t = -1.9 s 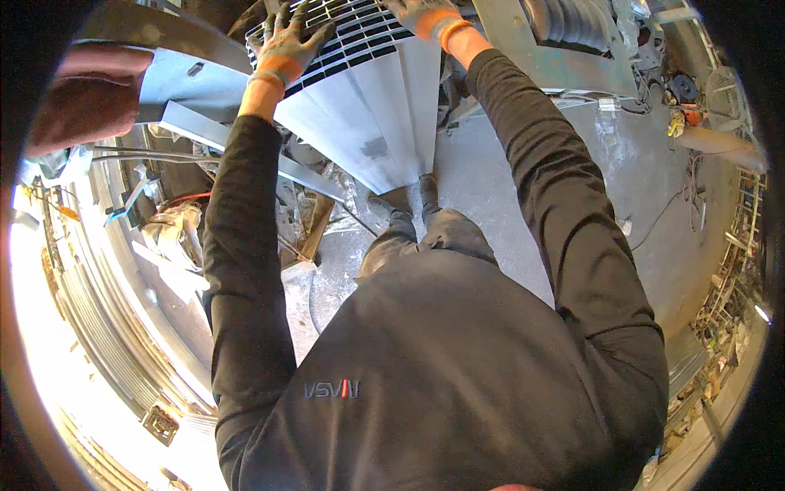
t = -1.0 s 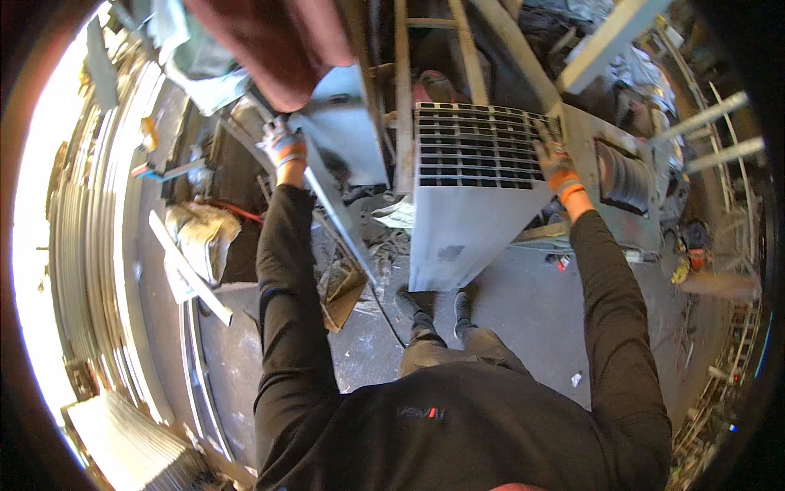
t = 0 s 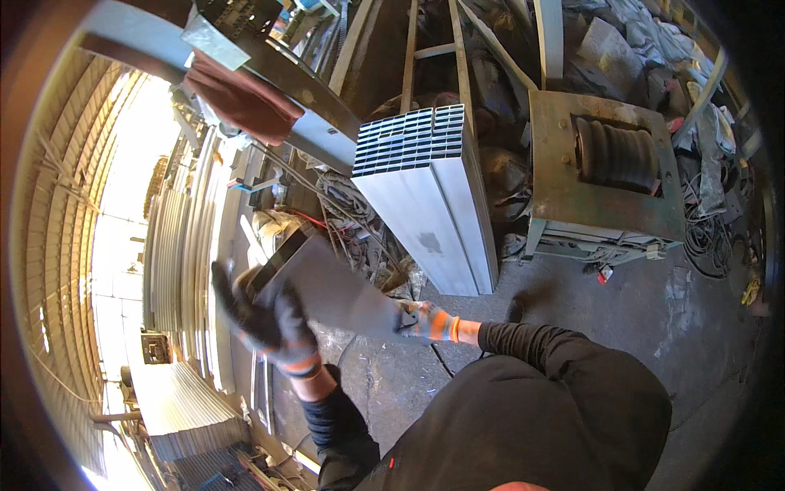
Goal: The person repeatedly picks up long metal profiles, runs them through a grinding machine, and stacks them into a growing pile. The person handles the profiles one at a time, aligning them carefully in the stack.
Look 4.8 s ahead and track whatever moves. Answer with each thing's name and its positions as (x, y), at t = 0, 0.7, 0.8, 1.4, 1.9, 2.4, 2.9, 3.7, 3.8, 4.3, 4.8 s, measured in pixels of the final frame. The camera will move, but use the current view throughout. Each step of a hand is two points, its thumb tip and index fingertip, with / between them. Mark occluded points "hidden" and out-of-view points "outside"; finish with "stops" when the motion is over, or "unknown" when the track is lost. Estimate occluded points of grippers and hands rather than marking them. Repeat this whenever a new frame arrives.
long rectangular metal profile: (350, 298) (578, 317) (584, 306) (628, 167) (630, 165) (620, 285) (605, 316) (630, 189) (631, 205) (609, 308) (632, 248)
left hand: (291, 293)/(225, 267) (486, 438)/(483, 438) (502, 424)/(499, 423) (611, 258)/(619, 280) (617, 252)/(627, 272) (578, 384)/(585, 397) (551, 429)/(555, 431) (627, 272)/(609, 282) (626, 302)/(604, 311) (573, 436)/(556, 437) (614, 374)/(603, 360)
right hand: (405, 334)/(395, 310) (595, 274)/(609, 259) (594, 273)/(618, 248) (618, 131)/(612, 114) (621, 124)/(613, 104) (625, 246)/(622, 225) (617, 309)/(617, 285) (607, 150)/(612, 131) (611, 173)/(615, 152) (604, 325)/(610, 300) (626, 217)/(623, 200)

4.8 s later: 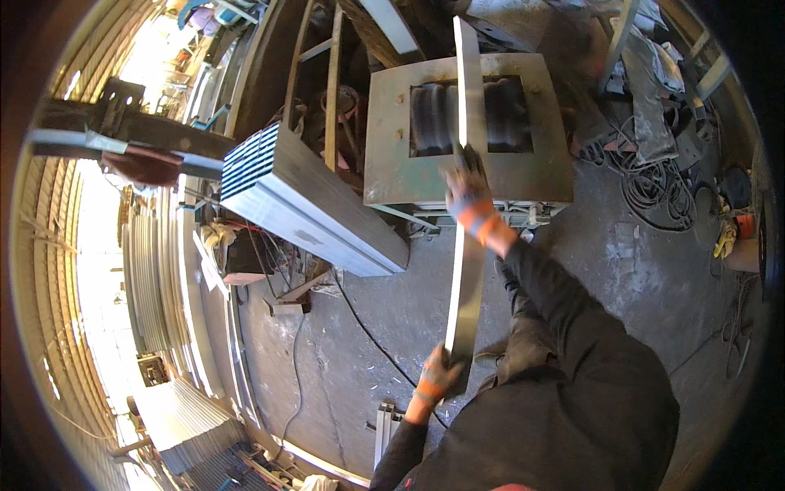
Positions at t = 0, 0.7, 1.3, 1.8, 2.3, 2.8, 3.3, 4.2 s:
long rectangular metal profile: (471, 221) (469, 213) (456, 292) (463, 144) (470, 199) (460, 292) (451, 184) (457, 288)
left hand: (463, 362)/(449, 346) (467, 346)/(453, 329) (444, 436)/(427, 413) (478, 241)/(449, 203) (482, 350)/(461, 318) (441, 445)/(432, 424) (473, 312)/(437, 293) (442, 432)/(433, 427)
right hand: (451, 188)/(445, 170) (457, 182)/(449, 163) (448, 321)/(433, 299) (459, 94)/(452, 82) (468, 194)/(457, 174) (455, 342)/(445, 319) (436, 156)/(433, 128) (441, 317)/(445, 287)

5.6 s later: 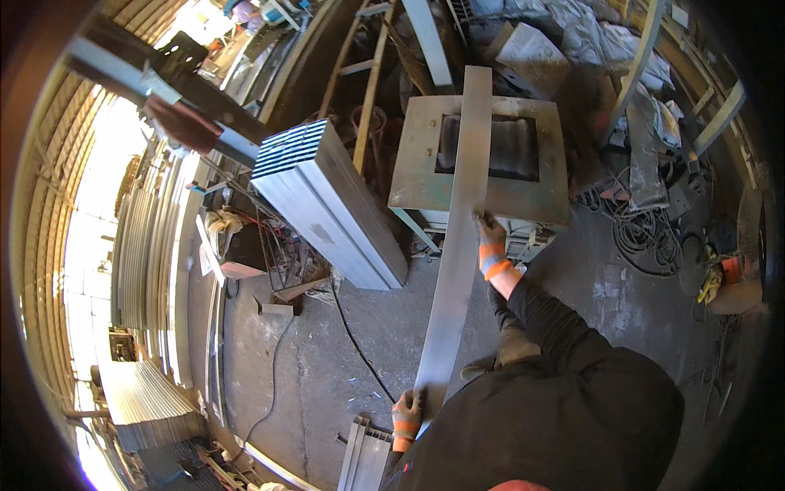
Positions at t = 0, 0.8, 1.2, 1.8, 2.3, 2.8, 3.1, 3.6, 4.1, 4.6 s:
long rectangular metal profile: (461, 252) (484, 190) (472, 269) (477, 233) (482, 187) (470, 283) (471, 281) (484, 190) (481, 224) (464, 292)
left hand: (420, 390)/(418, 395) (458, 285)/(452, 297) (431, 388)/(429, 394) (442, 336)/(451, 352) (462, 274)/(469, 290) (428, 407)/(439, 411) (419, 417)/(418, 405) (473, 276)/(470, 275) (448, 328)/(446, 333) (417, 415)/(419, 416)
right hand: (473, 212)/(473, 209) (470, 149)/(477, 134) (455, 249)/(464, 225) (469, 188)/(462, 167) (479, 137)/(477, 112) (462, 287)/(463, 258) (471, 286)/(475, 256) (465, 140)/(473, 120) (469, 194)/(473, 175) (453, 312)/(446, 290)

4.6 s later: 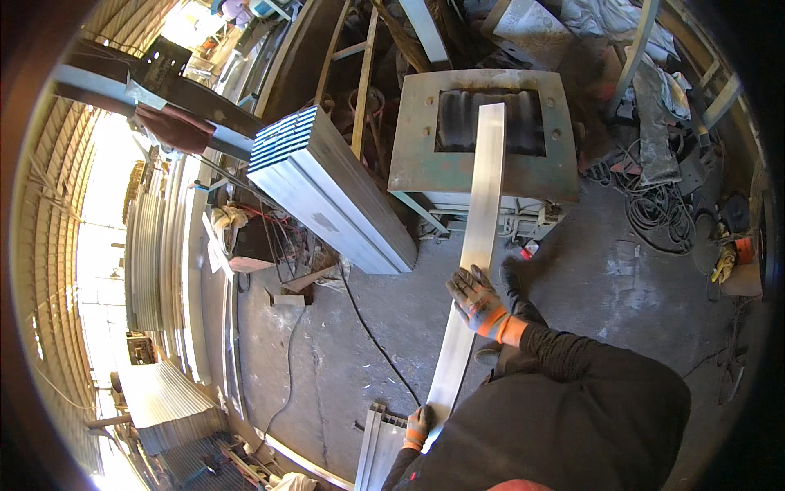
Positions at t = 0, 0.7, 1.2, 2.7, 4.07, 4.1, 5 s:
long rectangular metal profile: (472, 276) (482, 163) (471, 285) hidden hidden hidden hidden
bundle of hollow metal profiles: (329, 191) (329, 191) (329, 191) (325, 188) (303, 182) stops
left hand: (428, 405)/(431, 405) (468, 254)/(476, 269) (434, 398)/(444, 408) (384, 384)/(383, 385) (248, 184)/(267, 179) (248, 177)/(266, 172) (254, 149)/(268, 147)
right hand: (460, 299)/(452, 276) (477, 119)/(466, 101) (458, 281)/(451, 252) (358, 214)/(366, 204) (341, 160)/(354, 145) (333, 154)/(346, 137) (322, 112)/(334, 104)

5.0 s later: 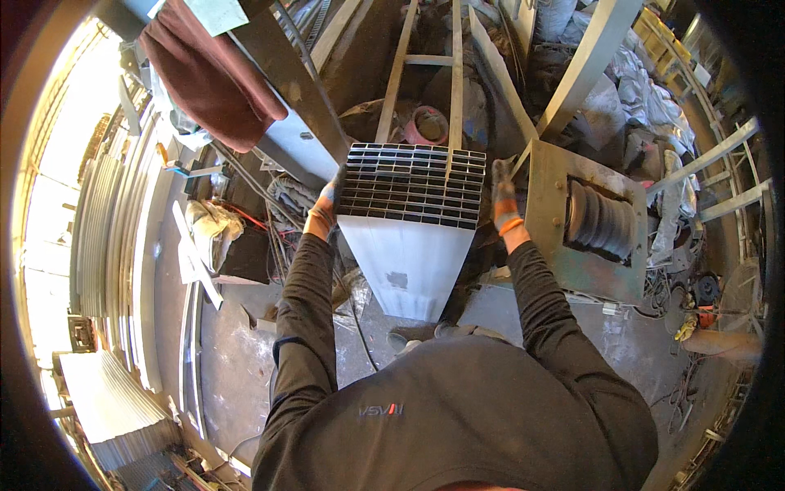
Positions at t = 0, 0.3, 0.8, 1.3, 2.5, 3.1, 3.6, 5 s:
left hand: (342, 169)/(358, 171) (333, 167)/(352, 167) (350, 161)/(349, 156) (370, 165)/(343, 151) stops
right hand: (487, 167)/(485, 155) (491, 171)/(479, 167) (470, 174)/(484, 163) (454, 180)/(483, 158) (465, 180)/(479, 159) (467, 165)/(476, 157) (462, 152)/(472, 154) (464, 162)/(474, 153)

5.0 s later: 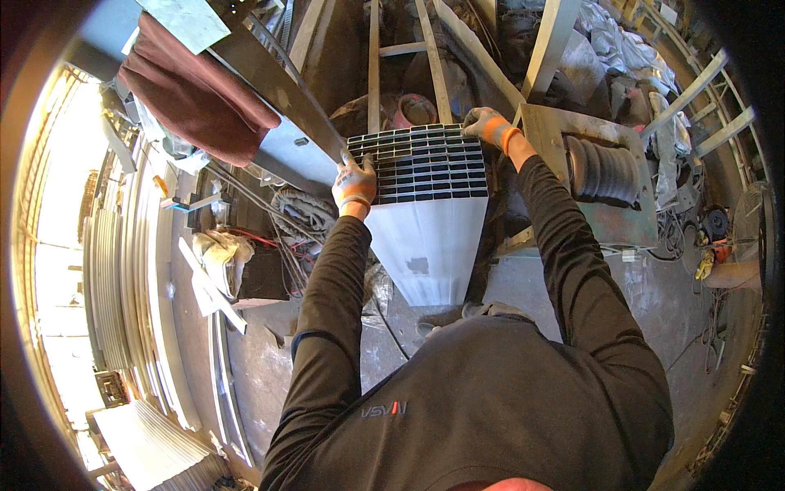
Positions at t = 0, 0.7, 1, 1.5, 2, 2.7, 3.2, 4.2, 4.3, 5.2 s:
bundle of hollow metal profiles: (423, 217) (425, 217) (425, 217) (424, 216) (423, 216) (420, 216) (417, 212) (411, 219) (416, 219) (418, 273)
left hand: (366, 156)/(341, 150) (367, 155)/(341, 150) (367, 155)/(342, 150) (368, 155)/(342, 150) (367, 155)/(342, 150) (367, 156)/(342, 152) (362, 166)/(348, 151) (359, 161)/(334, 152) (361, 172)/(335, 157) (422, 459)/(417, 464)
right hand: (461, 136)/(469, 126) (460, 136)/(466, 126) (467, 134)/(474, 124) (466, 128)/(473, 127) (468, 124)/(476, 116) (447, 125)/(461, 116) (440, 130)/(455, 118) (442, 129)/(456, 113) (457, 124)/(473, 106) (414, 337)/(415, 333)

